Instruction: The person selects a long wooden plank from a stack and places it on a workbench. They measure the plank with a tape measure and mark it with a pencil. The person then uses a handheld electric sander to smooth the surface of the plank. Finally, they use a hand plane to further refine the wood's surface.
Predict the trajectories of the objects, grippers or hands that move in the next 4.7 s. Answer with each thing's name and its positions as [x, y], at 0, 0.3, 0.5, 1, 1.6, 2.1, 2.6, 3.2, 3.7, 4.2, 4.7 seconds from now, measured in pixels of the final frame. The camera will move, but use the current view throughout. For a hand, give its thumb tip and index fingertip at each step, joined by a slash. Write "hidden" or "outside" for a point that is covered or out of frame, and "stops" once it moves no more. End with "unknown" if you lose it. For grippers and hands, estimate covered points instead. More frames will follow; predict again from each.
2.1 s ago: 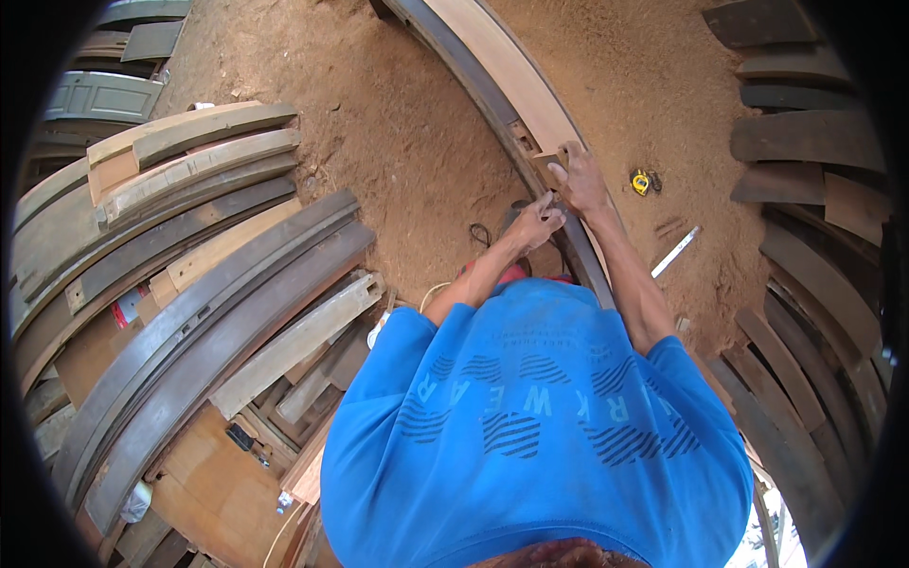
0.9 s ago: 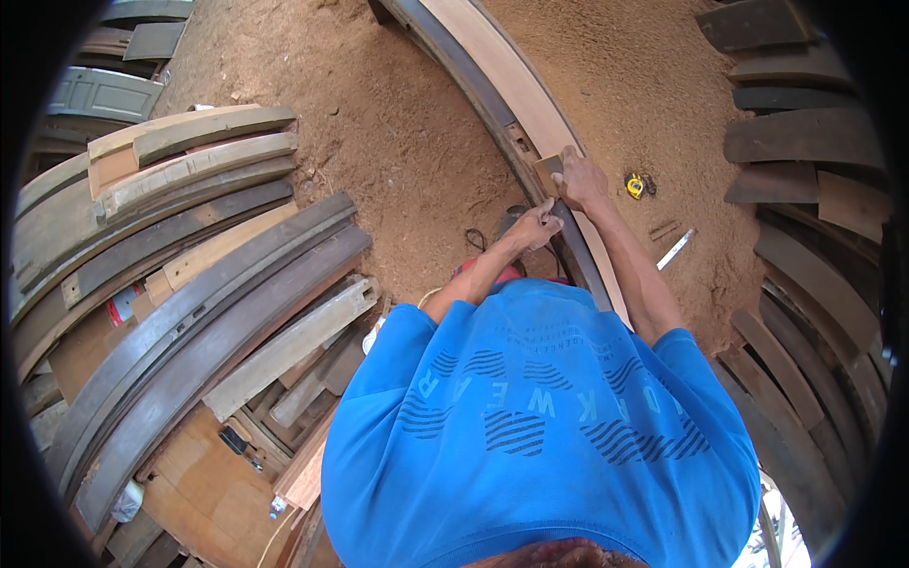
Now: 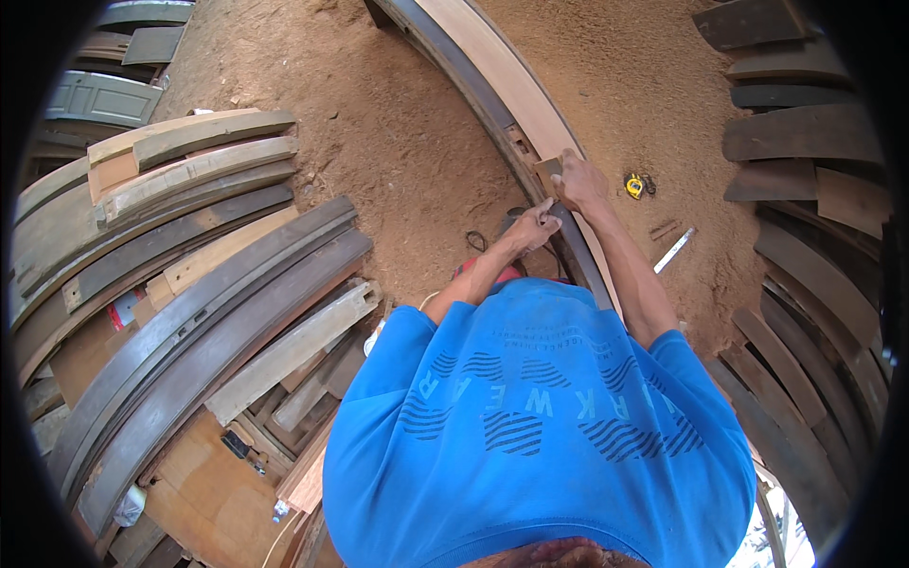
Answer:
square wooden block with dark face: [550, 176] [550, 175] [556, 164] [547, 177] [547, 175] [547, 175] [548, 174] [549, 174] [549, 174] [557, 183] [569, 201]
left hand: [558, 222]/[548, 200] [554, 224]/[547, 201] [549, 224]/[544, 201] [549, 225]/[543, 201] [550, 224]/[544, 201] [550, 223]/[544, 201] [548, 223]/[543, 200] [547, 222]/[545, 201] [545, 220]/[545, 201] [541, 204]/[533, 189] [556, 195]/[558, 189]
right hand: [557, 178]/[569, 163] [559, 176]/[570, 159] [563, 167]/[575, 152] [554, 180]/[566, 163] [553, 177]/[566, 162] [553, 177]/[566, 160] [554, 176]/[566, 160] [556, 177]/[569, 160] [556, 177]/[568, 159] [564, 180]/[572, 167] [582, 205]/[579, 198]

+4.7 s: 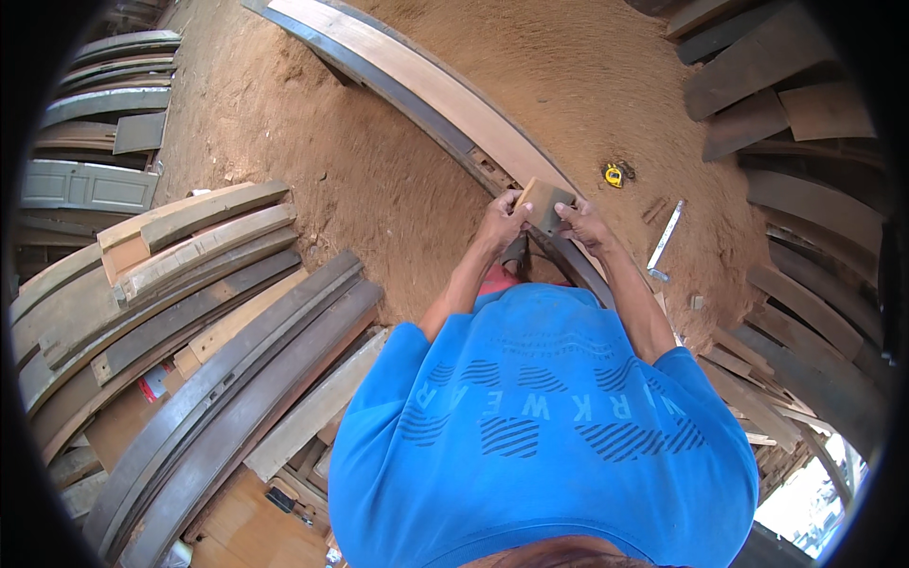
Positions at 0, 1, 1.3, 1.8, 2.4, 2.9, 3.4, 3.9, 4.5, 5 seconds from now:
square wooden block with dark face: [545, 206] [574, 235] [571, 252] [568, 231] [531, 201] [523, 201] [522, 200] [539, 200] [576, 172] [604, 191]
left hand: [530, 204]/[532, 198] [553, 223]/[554, 214] [545, 240]/[544, 238] [539, 226]/[543, 218] [543, 229]/[531, 209] [541, 222]/[543, 220] [536, 228]/[537, 226] [532, 216]/[529, 203] [562, 185]/[558, 174] [594, 200]/[581, 179]
right hand: [558, 207]/[556, 201] [591, 239]/[585, 228] [585, 255]/[581, 246] [578, 237]/[579, 223] [535, 205]/[545, 191] [528, 204]/[536, 193] [530, 205]/[531, 191] [550, 201]/[548, 184] outside/[697, 559] [659, 222]/[670, 202]

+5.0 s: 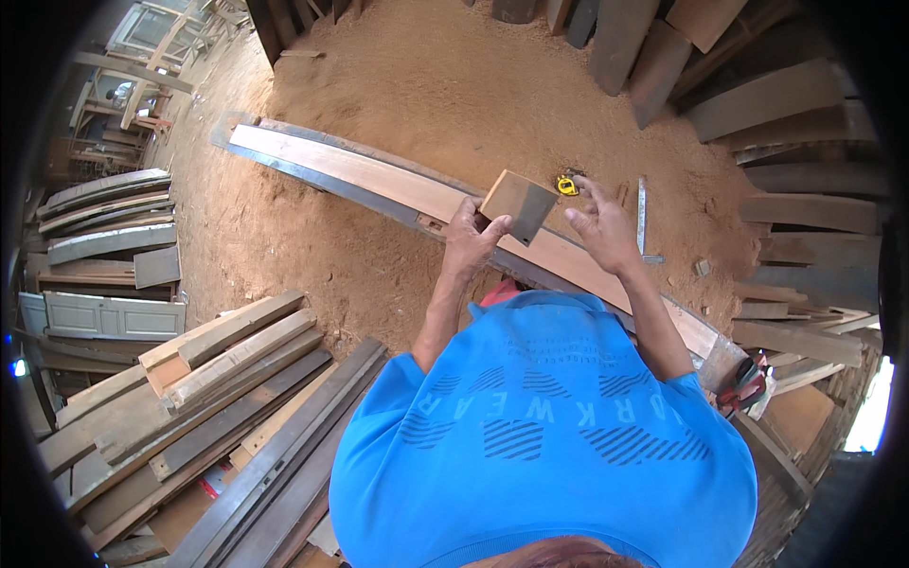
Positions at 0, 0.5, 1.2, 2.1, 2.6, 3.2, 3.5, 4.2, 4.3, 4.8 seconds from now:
square wooden block with dark face: [518, 206] [549, 207] [504, 218] [545, 235] [626, 254] [638, 276] [637, 273] [655, 274] [658, 274] [645, 274]
small flat light wood offcut: [648, 291] [648, 291] [648, 291] [648, 291] [648, 291] [630, 285] [661, 263] [681, 258] stops
left hand: [510, 218]/[496, 205] [535, 223]/[526, 198] [493, 223]/[489, 211] [534, 234]/[530, 223] [621, 249]/[614, 237] [634, 275]/[625, 266] [633, 272]/[625, 264] [652, 272]/[645, 262] [656, 273]/[649, 261] [639, 276]/[634, 262]
right hand: [571, 208]/[579, 185] [576, 201]/[559, 194] [584, 238]/[591, 219] [670, 314]/[677, 313] [690, 343]/[705, 336] [635, 303]/[638, 276] [667, 283]/[675, 271] [697, 320]/[705, 316] [691, 310]/[697, 303] [684, 309]/[690, 300]

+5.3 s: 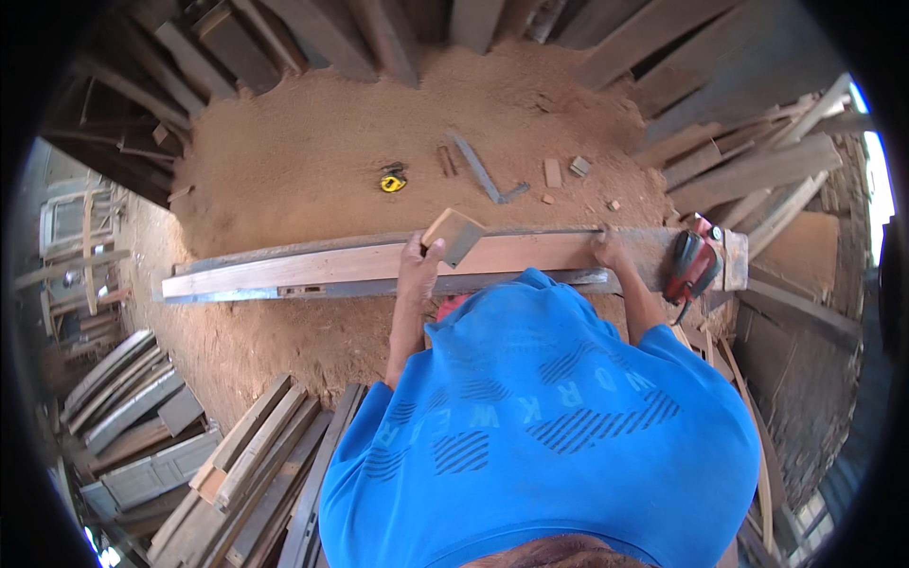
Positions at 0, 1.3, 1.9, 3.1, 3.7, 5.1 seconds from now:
square wooden block with dark face: [453, 237] [447, 257] [470, 246] [506, 249] [494, 244] [492, 248]
left hand: [445, 241]/[442, 232] [434, 265]/[437, 261] [341, 286]/[346, 292] [381, 284]/[395, 294] [440, 269]/[431, 259] [482, 246]/[475, 222]
right hand: [594, 238]/[603, 223] [454, 256]/[455, 250] [473, 243]/[479, 230] [510, 248]/[513, 233] [505, 244]/[507, 244] [512, 246]/[497, 253]

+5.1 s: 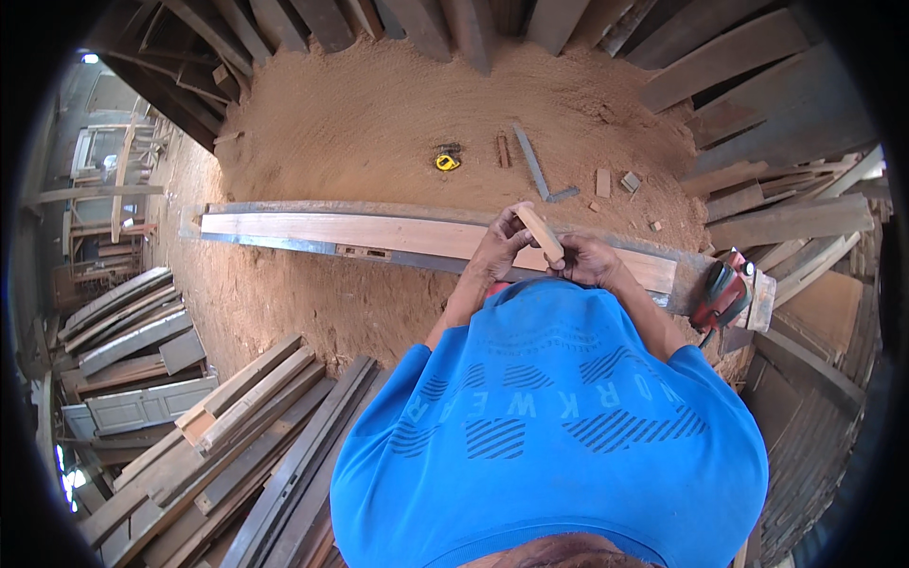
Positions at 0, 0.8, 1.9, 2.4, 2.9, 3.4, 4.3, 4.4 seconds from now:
square wooden block with dark face: [540, 236] [498, 225] [489, 236] [496, 249] [532, 239] [504, 231] [514, 229] [515, 230]
left hand: [532, 230]/[528, 208] [487, 230]/[479, 220] [477, 236]/[472, 225] [487, 242]/[485, 232] [522, 234]/[525, 223] [497, 216]/[504, 203] [505, 219]/[515, 209] [506, 218]/[516, 209]
right hand: [559, 237]/[544, 242] [518, 232]/[520, 200] [506, 234]/[506, 221] [557, 252]/[560, 242] [570, 272]/[575, 260] [521, 253]/[521, 250] stops

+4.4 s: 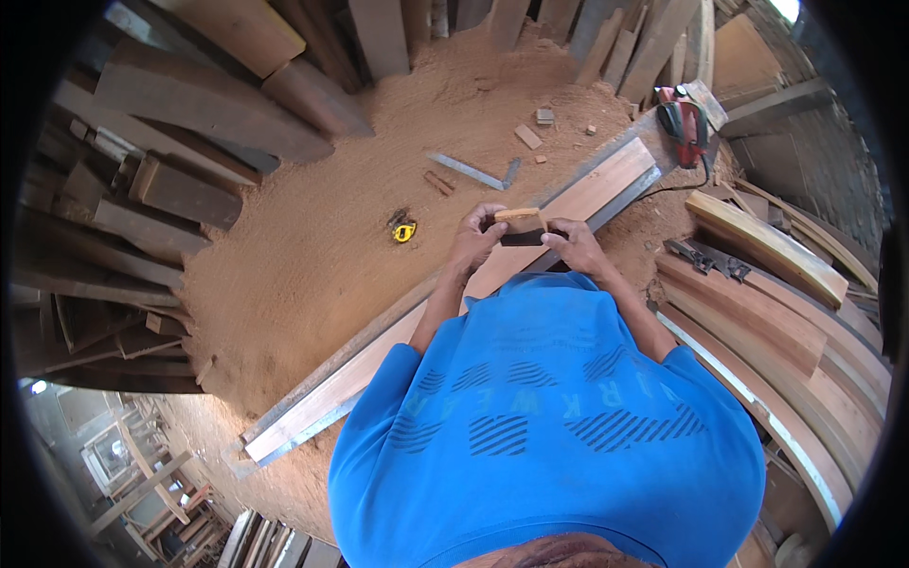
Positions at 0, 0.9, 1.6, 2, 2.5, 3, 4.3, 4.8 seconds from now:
square wooden block with dark face: [520, 226] [548, 235] [569, 218] [574, 225] [574, 228] [591, 219] [559, 208] [567, 204]
red electric planer: [682, 126] [682, 126] [689, 123] [673, 129] [674, 132] [695, 201] [676, 234] [667, 240]
left hand: [504, 224]/[504, 211] [531, 228]/[530, 221] [561, 207]/[554, 206] [568, 211]/[558, 207] [569, 211]/[557, 208] [586, 204]/[566, 193] [541, 195]/[534, 199] [549, 189]/[549, 198]
right hand: [547, 238]/[544, 233] [577, 242]/[575, 234] [693, 158]/[702, 150] [683, 130]/[690, 122] [678, 134]/[679, 136] [702, 199]/[702, 201] [676, 233]/[678, 237] [660, 213]/[662, 212]

